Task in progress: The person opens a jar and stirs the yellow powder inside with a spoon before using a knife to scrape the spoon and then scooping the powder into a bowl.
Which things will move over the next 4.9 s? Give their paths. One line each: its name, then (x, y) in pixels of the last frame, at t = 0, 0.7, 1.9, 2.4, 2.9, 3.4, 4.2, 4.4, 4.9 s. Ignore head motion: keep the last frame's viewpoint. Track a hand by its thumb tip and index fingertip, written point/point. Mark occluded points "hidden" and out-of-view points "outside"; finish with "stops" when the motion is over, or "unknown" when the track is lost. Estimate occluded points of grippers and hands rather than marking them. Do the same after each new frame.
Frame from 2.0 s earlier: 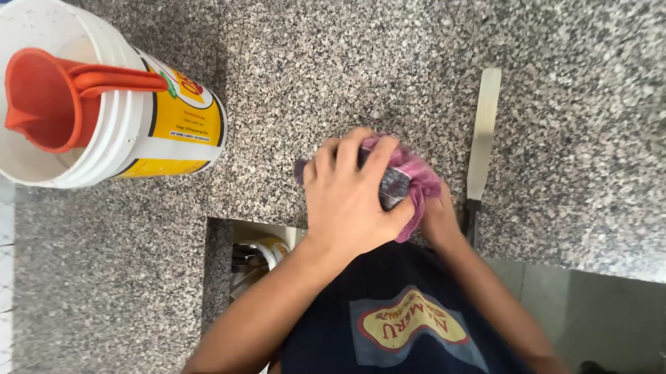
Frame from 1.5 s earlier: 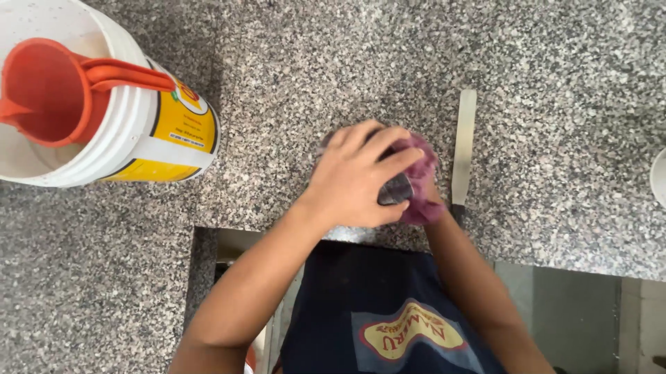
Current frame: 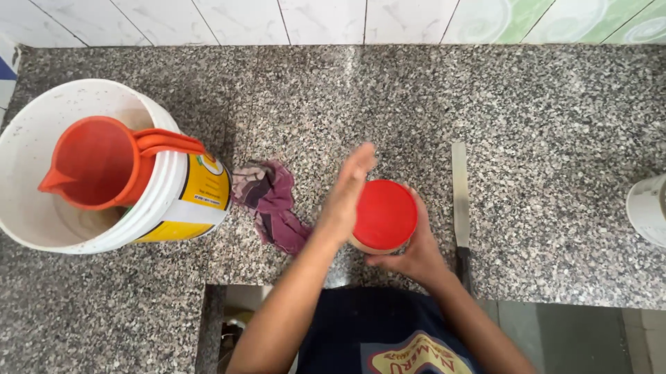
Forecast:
round red lid: (385, 214) (391, 210) (350, 177) stops
clear jar of yellow powder: (380, 229) (383, 220) (388, 212) (400, 201) (406, 222) (406, 225) (395, 220) (395, 220) (403, 223)
metal spoon: hidden hidden (389, 238) (397, 240) (405, 242) (410, 236) hidden hidden hidden
left hand: (361, 169)/(367, 143) (380, 242)/(348, 175) (329, 171)/(351, 168) (361, 178)/(382, 170) (368, 185)/(392, 181) (387, 232)/(395, 186) (358, 214)/(361, 183) (356, 214)/(358, 186) (411, 261)/(393, 184)
right hand: (370, 264)/(414, 188) (373, 253)/(414, 192) (443, 232)/(432, 208) (440, 174)/(411, 174) (452, 206)/(428, 193) (434, 248)/(423, 229) (413, 239)/(407, 234) (412, 240)/(408, 236) (418, 241)/(418, 239)

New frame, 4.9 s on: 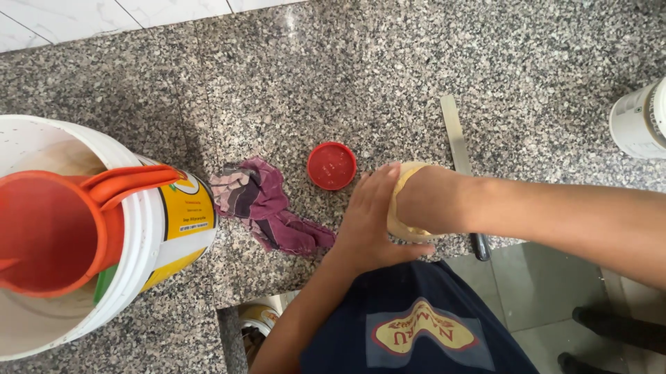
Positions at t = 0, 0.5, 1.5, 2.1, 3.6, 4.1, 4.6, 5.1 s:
clear jar of yellow powder: (404, 202) (419, 203) (413, 206) (412, 206) (412, 209) (415, 210) stops
metal spoon: hidden (437, 212) (450, 192) (424, 208) (436, 198) (444, 194) (449, 197) (456, 208)
right hand: (423, 217)/(422, 214) (475, 220)/(489, 212) (450, 215)/(457, 192) (437, 235)/(437, 217) (447, 220)/(445, 204) (482, 222)/(460, 201) (460, 206)/(462, 200) (475, 199)/(459, 203)

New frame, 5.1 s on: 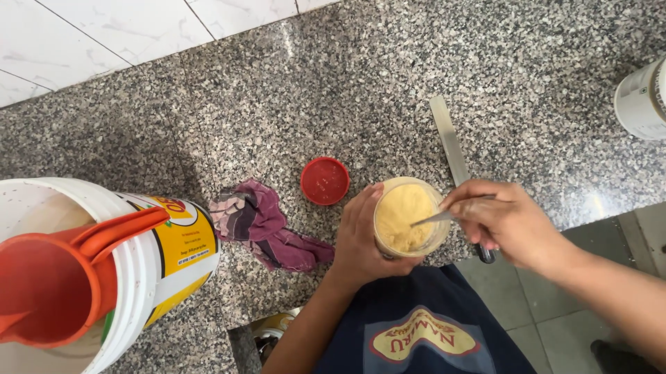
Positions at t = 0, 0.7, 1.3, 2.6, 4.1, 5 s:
metal spoon: (442, 216) (409, 243) (415, 226) (430, 215) (436, 230) (418, 241)
right hand: (460, 206)/(446, 210) (435, 266)/(430, 245) (436, 246)/(428, 227) (450, 250)/(434, 228) (461, 277)/(439, 257) (449, 288)/(430, 269)

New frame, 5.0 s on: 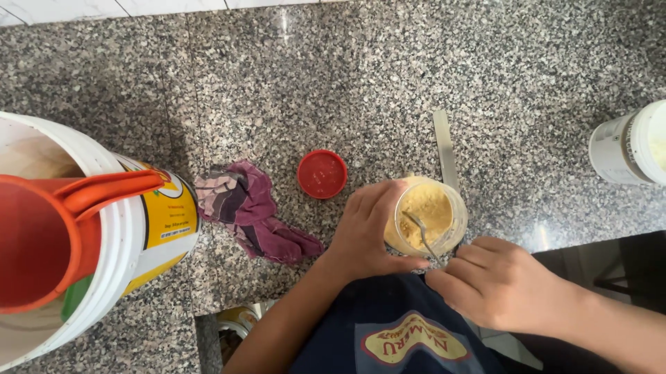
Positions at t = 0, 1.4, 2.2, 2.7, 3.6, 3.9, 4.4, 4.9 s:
clear jar of yellow powder: (425, 216) (401, 234) (417, 230) (418, 235) (420, 231) (422, 231) (421, 232) (417, 231)
metal spoon: (427, 244) (410, 269) (419, 257) (439, 245) (444, 238) (447, 237) (436, 231) (426, 231)
left hand: (425, 264)/(400, 189) (397, 277)/(389, 199) (421, 269)/(406, 202) (423, 273)/(408, 209) (429, 264)/(407, 220) (428, 265)/(407, 223) (424, 272)/(408, 225) (425, 269)/(407, 219)
right hand: (452, 293)/(437, 272) (445, 208)/(448, 190) (439, 310)/(430, 292) (442, 292)/(442, 276) (426, 315)/(423, 296) (435, 318)/(425, 298) (429, 284)/(423, 279) (439, 248)/(430, 246)

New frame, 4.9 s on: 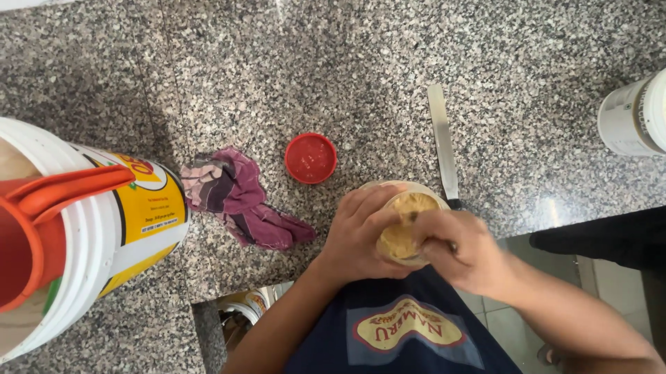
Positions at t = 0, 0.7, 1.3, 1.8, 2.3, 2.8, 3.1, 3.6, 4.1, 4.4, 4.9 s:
metal spoon: (419, 221) (423, 239) (429, 248) (443, 241) (442, 240) (441, 235) (429, 246) (437, 246) (430, 245) (428, 222) (422, 220)
right hand: (433, 238)/(424, 238) (443, 225)/(433, 246) (468, 193)/(456, 243) (491, 207)/(464, 209) (491, 208)/(469, 211) (507, 211)/(474, 232) (482, 194)/(460, 221) (490, 210)/(466, 238) (480, 192)/(458, 219) (480, 195)/(454, 219) (471, 203)/(443, 223)

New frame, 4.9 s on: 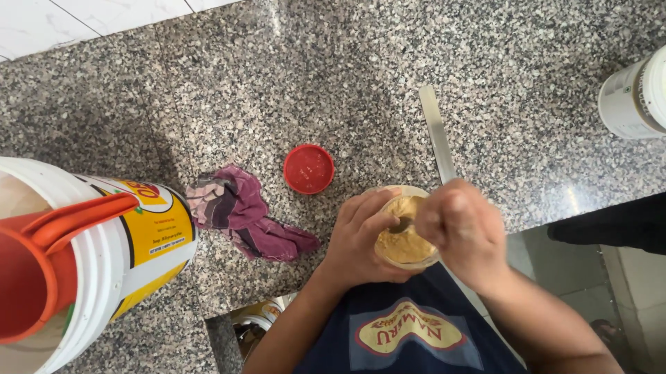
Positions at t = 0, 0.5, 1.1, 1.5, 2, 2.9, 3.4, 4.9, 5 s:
metal spoon: (411, 222) (416, 226) (408, 227) (420, 228) (421, 221) (433, 238) (431, 227) (409, 219) (406, 234)
right hand: (457, 203)/(434, 223) (471, 206)/(447, 226) (462, 201)/(441, 224) (474, 203)/(450, 225) (470, 197)/(452, 221) (498, 196)/(474, 223) (492, 201)/(465, 222) (451, 189)/(430, 212) (438, 189)/(421, 214)

